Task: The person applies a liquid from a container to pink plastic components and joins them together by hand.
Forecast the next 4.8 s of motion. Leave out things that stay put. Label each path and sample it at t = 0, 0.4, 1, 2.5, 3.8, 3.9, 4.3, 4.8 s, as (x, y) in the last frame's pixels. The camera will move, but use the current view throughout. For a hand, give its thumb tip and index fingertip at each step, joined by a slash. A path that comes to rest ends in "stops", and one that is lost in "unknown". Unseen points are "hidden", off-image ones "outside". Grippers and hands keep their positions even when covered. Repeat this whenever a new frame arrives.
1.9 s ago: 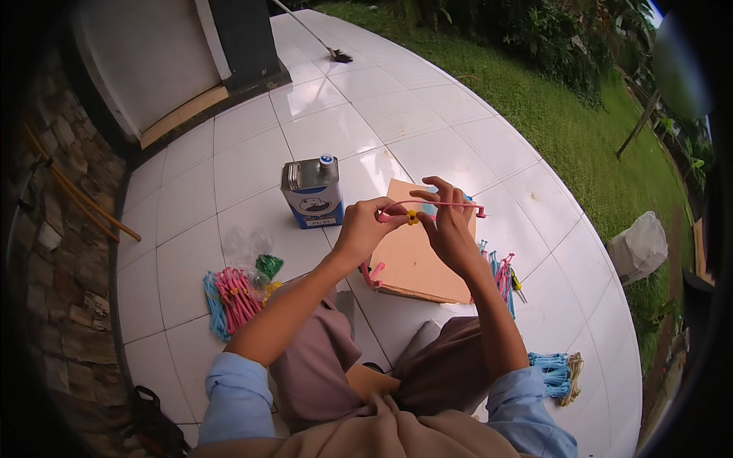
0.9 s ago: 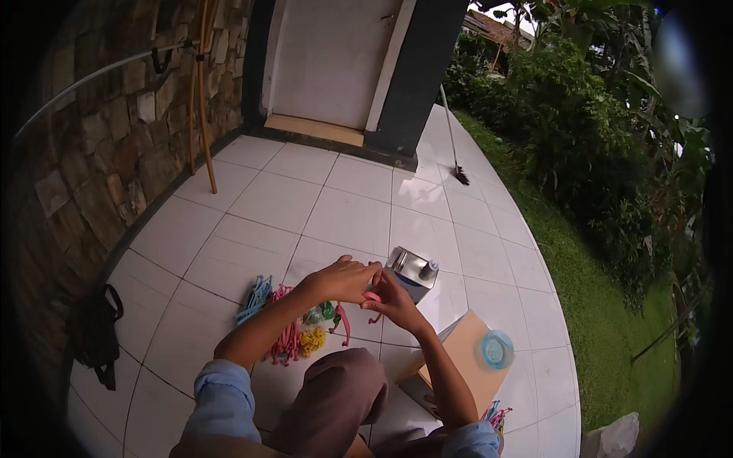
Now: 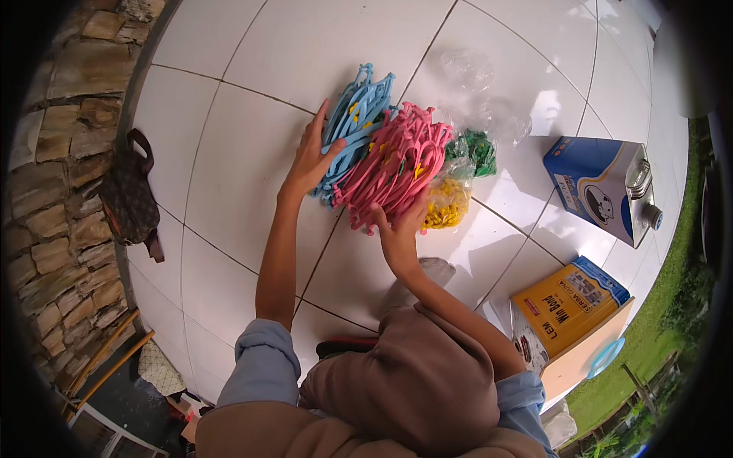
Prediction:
pile of pink and blue straps with flowers: (383, 155) (397, 135) (398, 125) stops
pair of pink sandal straps: hidden hidden hidden (526, 347) outside outside stops
left hand: (353, 142)/(325, 100) (384, 141)/(354, 98) (546, 216)/(549, 194) (520, 353)/(525, 340) outside/(559, 451) (552, 455)/(557, 447) (561, 455)/(567, 446) (584, 457)/(584, 454)
right hand: (374, 204)/(428, 185) (386, 159)/(434, 154) (518, 302)/(520, 264) (521, 350)/(532, 351) outside outside outside/(570, 451) (563, 454)/(562, 445)

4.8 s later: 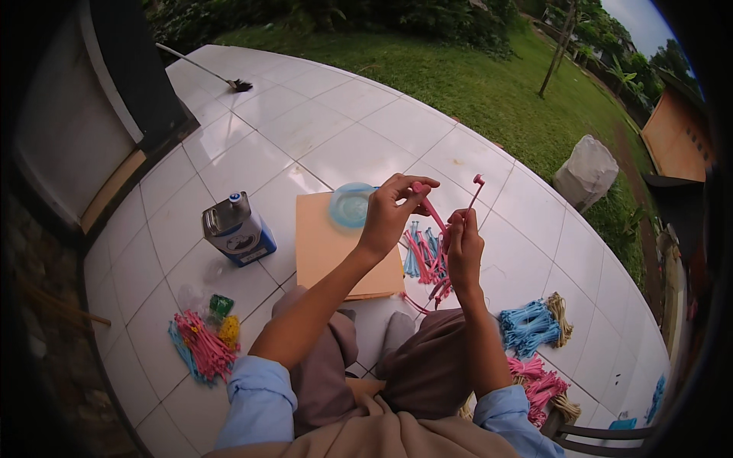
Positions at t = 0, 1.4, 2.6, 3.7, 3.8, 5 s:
pair of pink sandal straps: (448, 232) (397, 240) stops
left hand: (426, 187)/(431, 186) (338, 255)/(355, 244) (339, 254)/(361, 246) stops
right hand: (456, 215)/(449, 222) (398, 224)/(405, 226) (397, 225)/(404, 220) (401, 234)/(384, 213) (401, 235)/(379, 214) (400, 236)/(386, 238)

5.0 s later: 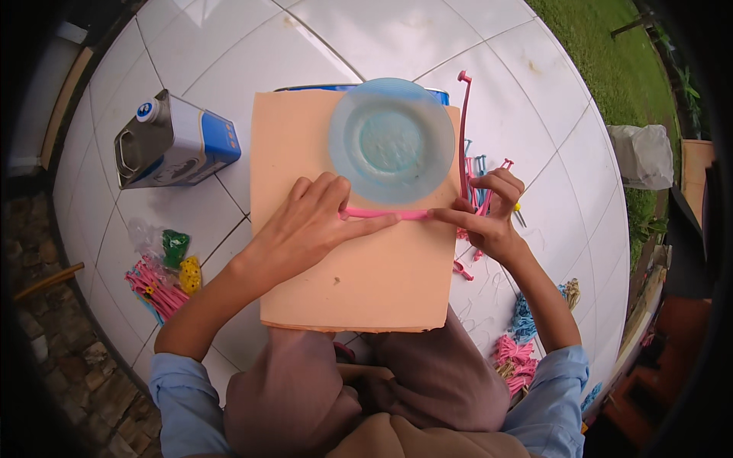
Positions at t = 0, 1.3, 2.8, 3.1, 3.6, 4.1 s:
pair of pink sandal straps: (451, 213) (539, 310) (575, 441) (548, 318) (507, 261) (530, 277)
left hand: (344, 229)/(388, 218) (337, 295)/(300, 259) outside/(565, 436) (470, 303)/(454, 280) (363, 294)/(350, 207) (460, 271)/(541, 344)
right hand: (457, 200)/(436, 210) (557, 318)/(618, 236) (625, 437)/(672, 366) (600, 288)/(604, 216) (518, 234)/(522, 180) (500, 267)/(485, 213)

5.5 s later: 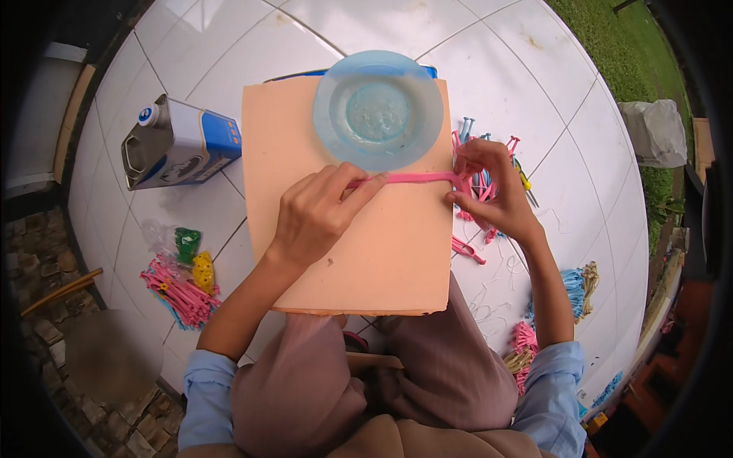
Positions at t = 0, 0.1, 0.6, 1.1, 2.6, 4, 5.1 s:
pair of pink sandal straps: (451, 179) (452, 179) (449, 181) (445, 180) (563, 320) (240, 197) (240, 197)
pair of pink sandal straps: (465, 248) (465, 248) (465, 248) (465, 248) (465, 248) hidden (454, 238)
left hand: (359, 196)/(380, 176) (359, 196)/(379, 177) (362, 197)/(385, 177) (362, 196)/(381, 176) (457, 272)/(462, 249) (206, 230)/(200, 212) (447, 251)/(459, 235)
right hand: (450, 195)/(460, 147) (449, 202)/(462, 156) (452, 209)/(463, 172) (461, 195)/(422, 183) (543, 329)/(595, 257) (243, 238)/(248, 211) (458, 249)/(467, 225)

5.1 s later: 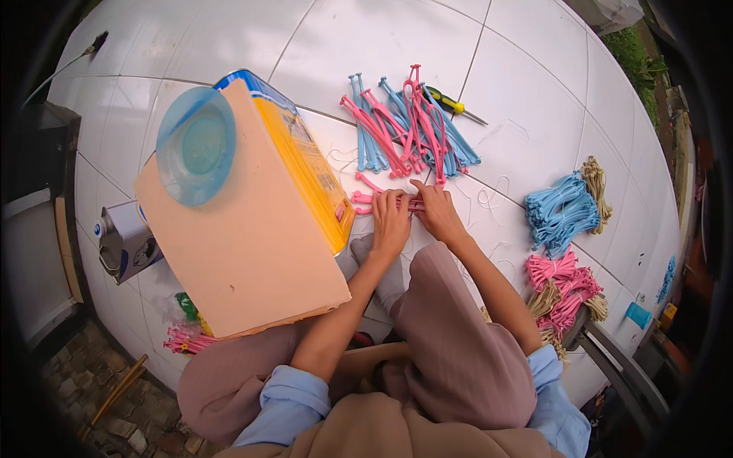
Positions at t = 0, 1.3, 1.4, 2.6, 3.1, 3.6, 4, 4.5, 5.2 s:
pair of pink sandal straps: (395, 203) outside outside outside (348, 396) (236, 268) (226, 190) (232, 181) (238, 180)
left hand: (409, 216)/(412, 194) (350, 424)/(276, 441) (314, 440)/(304, 426) (207, 368)/(249, 343) (237, 451)/outside (253, 241)/(239, 228) (244, 222)/(241, 201) (249, 223)/(247, 194) (248, 219)/(247, 191)
right hand: (420, 209)/(415, 180) outside outside (365, 377)/(310, 268) (344, 273)/(357, 102) (348, 214)/(272, 149) (322, 174)/(291, 115) (317, 185)/(303, 127) (315, 197)/(302, 156)

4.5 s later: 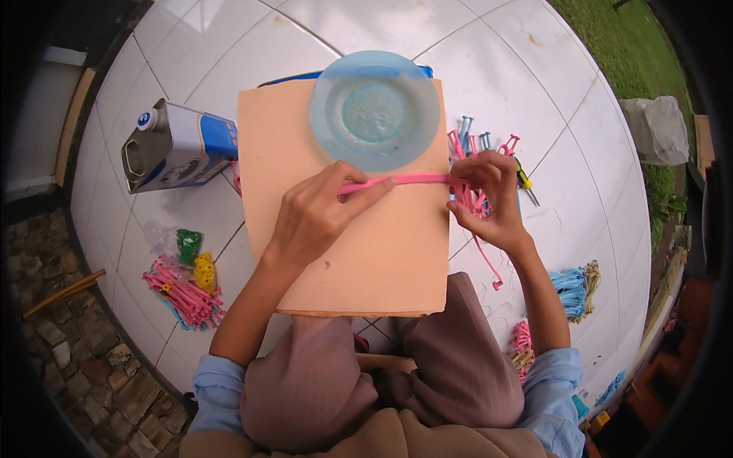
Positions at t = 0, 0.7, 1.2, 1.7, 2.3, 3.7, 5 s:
pair of pink sandal straps: (444, 180) (443, 180) (444, 181) (443, 178) (441, 181) (571, 354) (611, 365)
left hand: (361, 206)/(386, 182) (362, 202)/(385, 179) (366, 201)/(393, 184) (370, 198)/(395, 184) (370, 198)/(392, 182) (206, 294)/(114, 197) (615, 398)/(646, 315)
right hand: (449, 206)/(470, 157) (430, 212)/(458, 179) (452, 186)/(407, 117) (454, 187)/(389, 117) (460, 187)/(427, 167) (598, 328)/(669, 240) (626, 341)/(688, 269)

